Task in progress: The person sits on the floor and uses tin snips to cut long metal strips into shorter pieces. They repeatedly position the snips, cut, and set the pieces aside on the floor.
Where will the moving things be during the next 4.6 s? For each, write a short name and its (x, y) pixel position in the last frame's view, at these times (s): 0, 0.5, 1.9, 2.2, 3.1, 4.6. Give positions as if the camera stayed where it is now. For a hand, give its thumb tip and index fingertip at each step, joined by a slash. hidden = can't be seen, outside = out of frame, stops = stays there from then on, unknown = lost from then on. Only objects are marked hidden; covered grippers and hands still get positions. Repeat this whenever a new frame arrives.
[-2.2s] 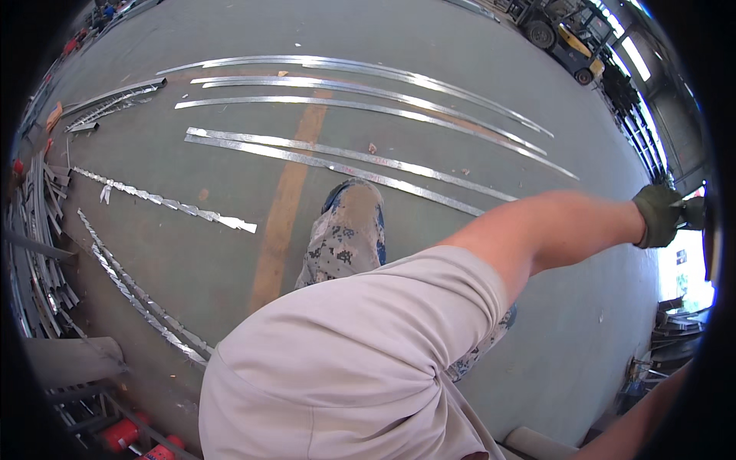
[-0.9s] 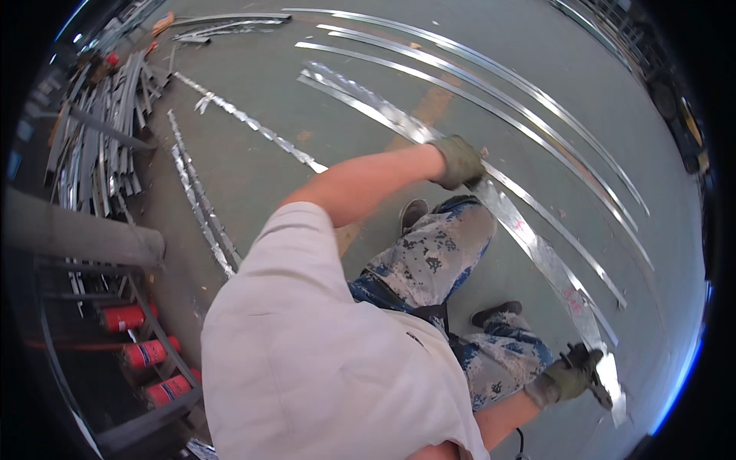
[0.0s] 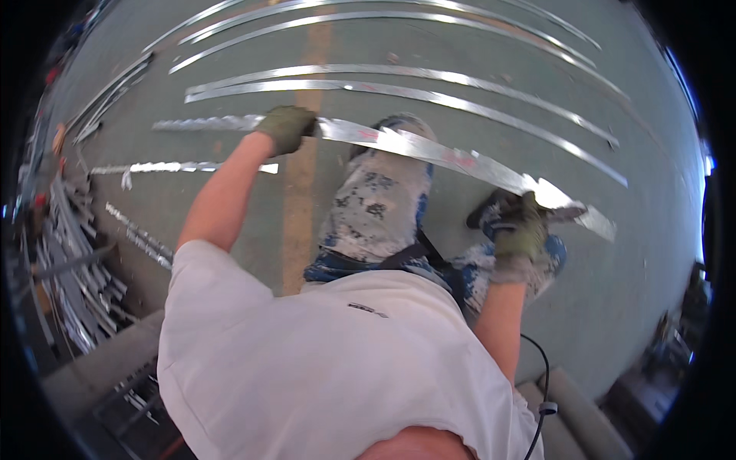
long jagged metal strip with red writing: (403, 144) (410, 148) (461, 166) (460, 166) (463, 166) (467, 168)
metal snips (pliers): (545, 216) (529, 206) (556, 265) (555, 264) (557, 257) (567, 258)
left hand: (297, 133)/(311, 125) (291, 137)/(307, 111) (534, 182)/(548, 179) (530, 182)/(543, 178) (528, 181)/(542, 178) (522, 179)/(535, 174)
right hand: (531, 190)/(525, 192) (506, 183)/(503, 186) (548, 263)/(541, 258) (545, 266)/(541, 263) (548, 259)/(540, 263) (562, 266)/(544, 268)

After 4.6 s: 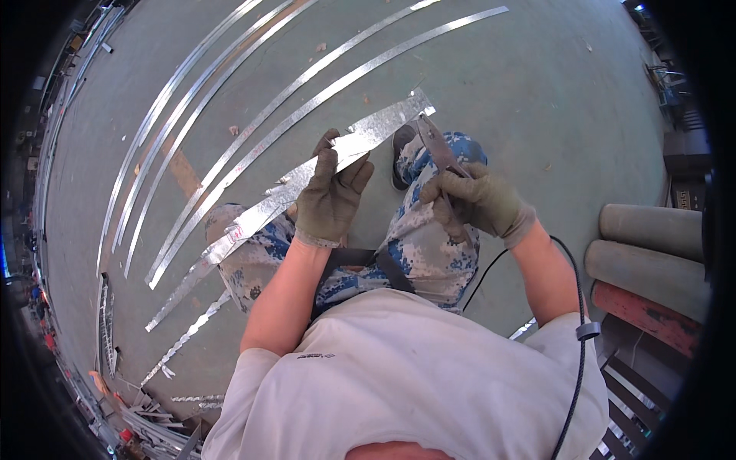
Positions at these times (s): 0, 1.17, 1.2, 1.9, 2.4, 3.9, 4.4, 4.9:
metal snips (pliers): (444, 161) (401, 194) (401, 195) (403, 188) (407, 185) (419, 181) (407, 164) (419, 179)
left hand: (320, 157)/(334, 133) (294, 168)/(316, 150) (294, 168)/(316, 149) (303, 164)/(321, 147) (308, 163)/(325, 147) (332, 157)/(360, 168) (333, 145)/(365, 157) (328, 152)/(354, 156)
right hand: (443, 177)/(430, 196) (397, 209)/(394, 206) (393, 209)/(391, 206) (392, 205)/(400, 198) (394, 204)/(404, 197) (409, 200)/(424, 193) (406, 190)/(424, 176) (415, 195)/(424, 178)

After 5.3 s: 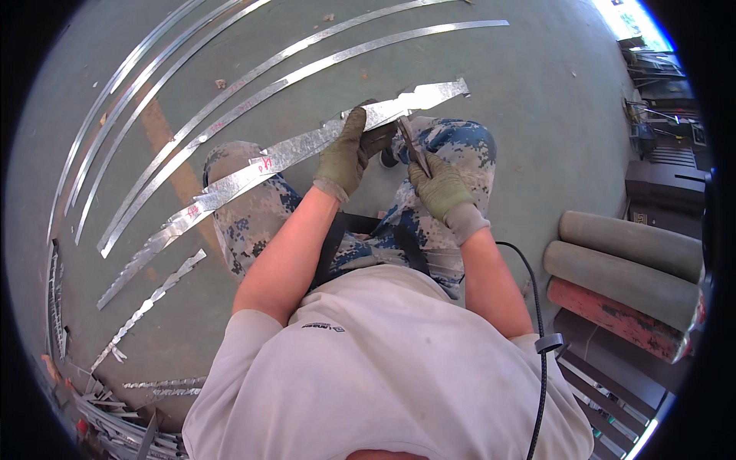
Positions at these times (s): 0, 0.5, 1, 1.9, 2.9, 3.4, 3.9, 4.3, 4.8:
long jagged metal strip with red writing: (271, 162) (270, 163) (270, 163) (296, 148) (286, 151) (269, 158) (267, 157) (272, 156) (274, 158)
metal snips (pliers): (417, 154) (413, 155) (410, 154) (424, 156) (415, 157) (415, 152) (428, 159) (434, 155) (432, 148)
left hand: (358, 110)/(376, 104) (354, 111)/(372, 103) (346, 109)/(373, 103) (348, 115)/(376, 104) (315, 139)/(343, 124) (257, 148)/(276, 127) (258, 146)/(277, 127) (258, 146)/(277, 127) (264, 146)/(280, 127)
right hand: (411, 165)/(416, 155) (408, 164)/(410, 159) (402, 164)/(406, 174) (421, 163)/(416, 184) (404, 164)/(395, 180) (408, 165)/(391, 173) (426, 169)/(399, 169) (437, 160)/(401, 170) (425, 163)/(408, 172)

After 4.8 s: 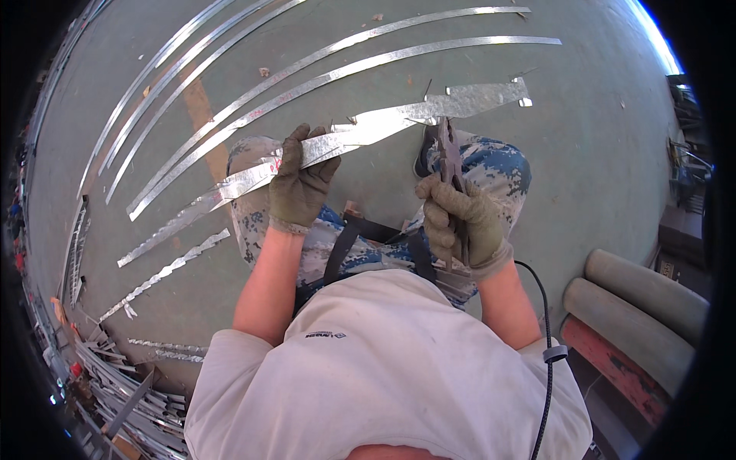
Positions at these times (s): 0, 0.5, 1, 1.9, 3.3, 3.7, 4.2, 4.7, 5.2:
long jagged metal strip with red writing: (297, 158) (294, 160) (286, 162) (300, 158) (305, 151) (313, 142) (307, 140) (291, 153) (293, 154)
metal snips (pliers): (453, 170) (456, 173) (412, 195) (402, 185) (412, 169) (420, 154) (417, 149) (396, 169) (392, 166)
left hand: (288, 145)/(307, 127) (298, 146)/(313, 129) (304, 139)/(321, 127) (321, 131)/(339, 121) (337, 122)/(357, 114) (353, 111)/(369, 106) (345, 109)/(362, 102) (334, 117)/(352, 107) (329, 121)/(349, 111)
right hand: (443, 186)/(425, 192) (448, 183)/(429, 186) (402, 216)/(390, 202) (389, 203)/(390, 191) (392, 185)/(402, 185) (414, 172)/(430, 165) (414, 171)/(425, 161) (386, 185)/(399, 173) (383, 181)/(394, 171)

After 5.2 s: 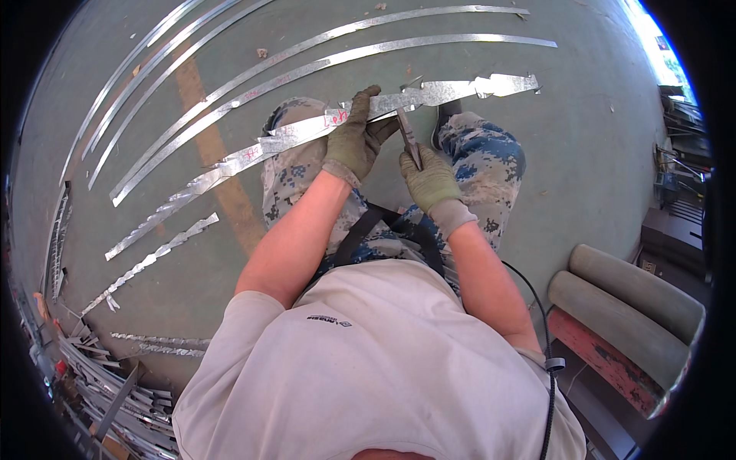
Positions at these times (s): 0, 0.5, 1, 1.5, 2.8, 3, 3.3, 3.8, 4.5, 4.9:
long jagged metal strip with red writing: (320, 124) (321, 124) (319, 125) (318, 126) (316, 126) (315, 127) (317, 126) (321, 125) (317, 121) (326, 104)
metal snips (pliers): (411, 144) (410, 143) (410, 144) (411, 145) (414, 148) (412, 151) (413, 153) (421, 152) (415, 153) (472, 134)
left hand: (361, 95)/(376, 90) (357, 96)/(375, 91) (357, 96)/(374, 91) (357, 95)/(374, 91) (344, 96)/(373, 91) (345, 97)/(376, 90) (345, 96)/(376, 90) (344, 102)/(374, 91) (319, 126)/(342, 106) (284, 111)/(303, 89)
right hand: (403, 156)/(410, 150) (404, 158)/(414, 149) (407, 158)/(417, 146) (409, 158)/(418, 143) (405, 160)/(412, 163) (404, 165)/(409, 169) (404, 168)/(407, 179) (416, 164)/(407, 181) (402, 162)/(390, 178) (464, 149)/(443, 158)

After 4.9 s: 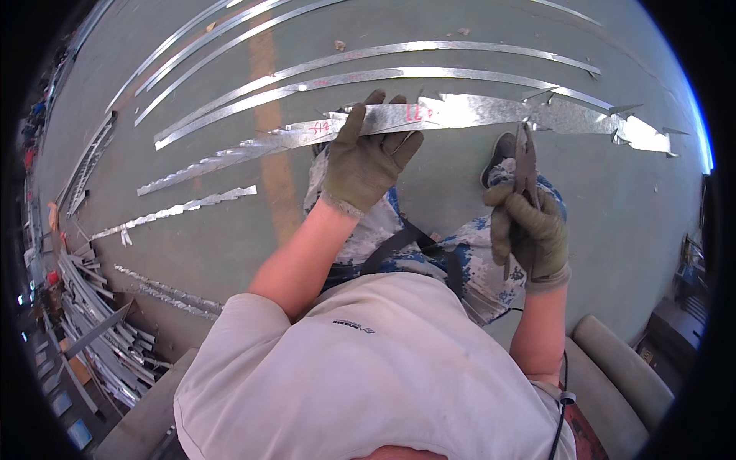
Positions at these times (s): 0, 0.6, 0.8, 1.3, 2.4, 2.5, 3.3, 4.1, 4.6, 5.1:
long jagged metal strip with red writing: (397, 116) (444, 120) (444, 123) (439, 126) (434, 125) (435, 125) (436, 127) (429, 118) (422, 122) (416, 122)
metal snips (pliers): (524, 184) (535, 200) (501, 195) (495, 183) (491, 187) (492, 187) (498, 170) (498, 161) (480, 173) (473, 170)
left hand: (356, 112)/(379, 96) (450, 120)/(456, 102) (454, 124)/(457, 105) (457, 127)/(460, 108) (459, 125)/(463, 110) (459, 125)/(463, 110) (465, 128)/(465, 113) (462, 116)/(464, 106) (449, 113)/(460, 107) (448, 114)/(459, 108)
right hand: (514, 196)/(492, 199) (525, 195)/(510, 187) (489, 198)/(483, 192) (482, 191)/(483, 188) (474, 185)/(475, 184) (475, 184)/(476, 184) (488, 181)/(494, 182) (490, 183)/(506, 165) (469, 186)/(474, 182) (463, 178)/(469, 176)

